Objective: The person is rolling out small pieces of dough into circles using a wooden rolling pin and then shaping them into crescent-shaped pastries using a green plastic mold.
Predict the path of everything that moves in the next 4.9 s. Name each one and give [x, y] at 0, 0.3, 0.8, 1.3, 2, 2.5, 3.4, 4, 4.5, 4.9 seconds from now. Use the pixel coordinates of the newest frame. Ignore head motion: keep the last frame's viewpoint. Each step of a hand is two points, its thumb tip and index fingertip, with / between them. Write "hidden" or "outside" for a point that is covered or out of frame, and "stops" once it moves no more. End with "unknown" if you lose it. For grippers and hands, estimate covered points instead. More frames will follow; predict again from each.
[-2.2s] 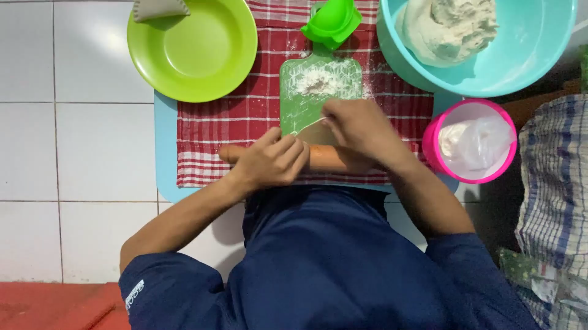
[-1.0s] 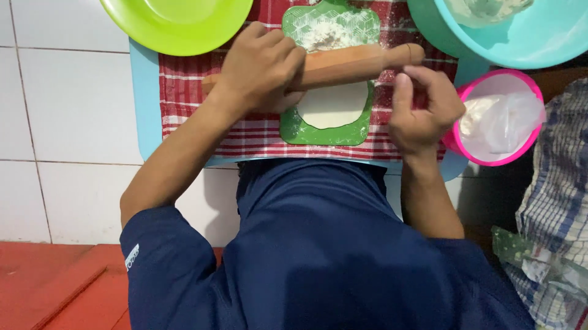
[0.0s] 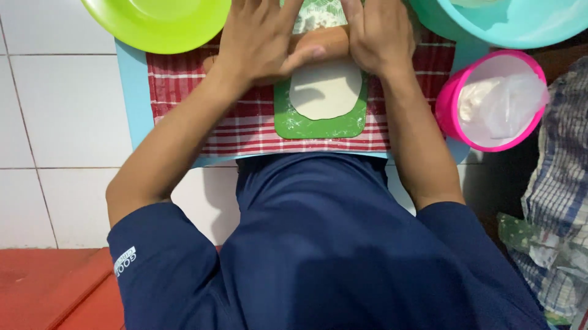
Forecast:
wooden rolling pin: [311, 48] [313, 99] [314, 83] [314, 122] [303, 114] [266, 120] [309, 68] [315, 94] [312, 64] [314, 116]
small dough piece (wrapper / crescent pastry): [326, 82] [333, 93] [325, 84] [332, 121] [333, 88] [377, 79] [320, 96] [320, 96] [320, 96] [329, 115]
right hand: [351, 0]/outside [352, 97]/[379, 52] [348, 80]/[373, 34] [356, 134]/[374, 104] [352, 70]/[345, 70] [400, 52]/[393, 59] [359, 42]/[364, 23] [353, 89]/[381, 49] [349, 39]/outside [353, 130]/[378, 97]

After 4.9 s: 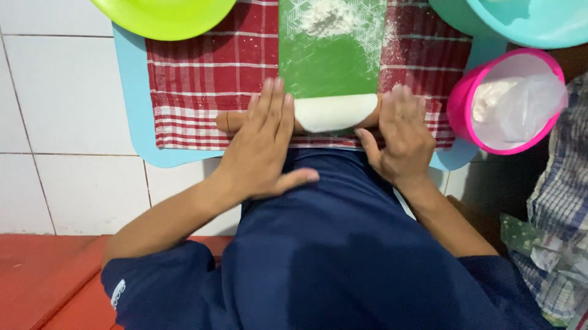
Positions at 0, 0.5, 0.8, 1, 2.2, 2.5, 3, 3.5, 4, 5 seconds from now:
wooden rolling pin: [320, 115] [323, 128] [314, 119] [314, 106] [233, 42] [244, 42] [240, 29] stops
small dough piece (wrapper / crescent pastry): [335, 112] [327, 126] [317, 113] [319, 100] [416, 59] [384, 94] [362, 96] [387, 79] [399, 52] outside
green plastic pastry mold: hidden hidden outside outside outside outside outside outside outside [362, 11]
left hand: [321, 177]/[292, 96] [282, 150]/[290, 87] [288, 135]/[296, 64] [281, 121]/[301, 56] [246, 81]/[207, 80] [263, 83]/[221, 79] [352, 106]/[356, 96] [388, 49]/[375, 36] outside [294, 12]/outside
right hand: [358, 127]/[386, 94] [344, 140]/[360, 103] [327, 129]/[319, 105] [337, 110]/[329, 101] [459, 57]/[454, 55] [396, 74]/[390, 73] [381, 82]/[371, 82] [457, 47]/[382, 7] [473, 38]/[384, 3] [321, 64]/outside

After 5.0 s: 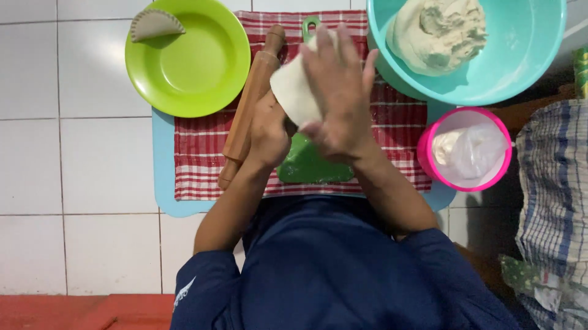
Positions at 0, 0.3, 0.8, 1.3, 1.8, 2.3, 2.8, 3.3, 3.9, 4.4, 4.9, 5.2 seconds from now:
small dough piece (wrapper / crescent pastry): [303, 84] [313, 90] [317, 90] [320, 94] [317, 113] [314, 105] [312, 93] [291, 72] [299, 114] [307, 112] [313, 115] [340, 123]
green plastic pastry mold: [337, 90] [336, 112] [321, 92] [309, 96] [305, 94] [307, 102] [311, 91] [293, 81] [295, 110] [302, 108] [307, 110] [340, 123]
left hand: [288, 94]/[302, 81] [280, 101]/[292, 81] [282, 105]/[291, 82] [279, 106]/[291, 88] [285, 108]/[300, 106] [282, 109]/[297, 97] [289, 105]/[294, 96] [290, 97]/[287, 82] [235, 71]/[288, 90] [242, 68]/[293, 87] [255, 67]/[296, 92] [315, 94]/[325, 111]
right hand: [304, 125]/[312, 44] [347, 75]/[353, 46] [360, 70]/[362, 68] [355, 62]/[355, 59] [322, 72]/[329, 73] [326, 66]/[335, 54] [336, 86]/[337, 66] [302, 130]/[313, 91] [298, 125]/[319, 100] [305, 126]/[328, 102] [304, 134]/[331, 104] [328, 136]/[344, 107]

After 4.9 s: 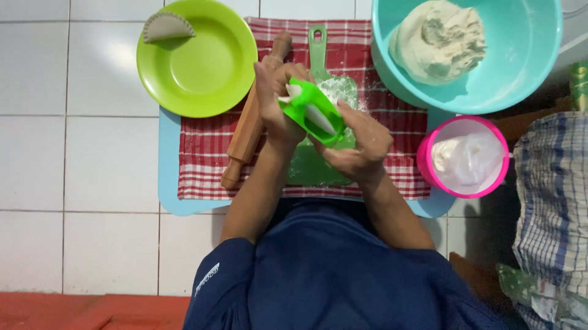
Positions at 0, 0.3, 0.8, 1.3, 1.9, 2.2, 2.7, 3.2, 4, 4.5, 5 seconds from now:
small dough piece (wrapper / crescent pastry): [318, 116] [344, 125] [355, 87] [326, 80] [362, 124] [356, 111] hidden hidden hidden [343, 93] [335, 98]
green plastic pastry mold: [312, 112] [344, 125] [357, 91] [331, 97] [351, 110] [348, 104] [372, 120] [376, 120] [371, 97] [343, 89] [351, 97]
dough trimming scrap: hidden hidden hidden hidden [387, 94] [373, 100] [541, 82] [461, 37] [471, 25] stops
left hand: [264, 69]/[302, 94] [321, 97]/[329, 114] [350, 133]/[326, 65] [345, 116]/[336, 101] [346, 120]/[350, 94] [343, 113]/[349, 87] [352, 129]/[369, 102] [363, 126]/[375, 101] [352, 136]/[338, 79] [329, 117]/[328, 83] [296, 89]/[311, 118]
right hand: [309, 135]/[336, 107] [332, 136]/[348, 110] [359, 118]/[381, 99] [363, 120]/[352, 114] [394, 109]/[393, 111] [351, 129]/[366, 112] [529, 97]/[528, 93] [471, 57]/[460, 49] [358, 129]/[385, 106] [363, 115]/[359, 108] [401, 78]/[384, 80]

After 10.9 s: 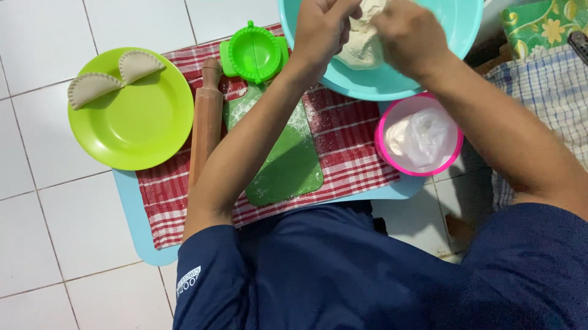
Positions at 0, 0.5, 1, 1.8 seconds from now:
left hand: [359, 3]/[353, 21] outside/[351, 3] outside outside/[365, 4]

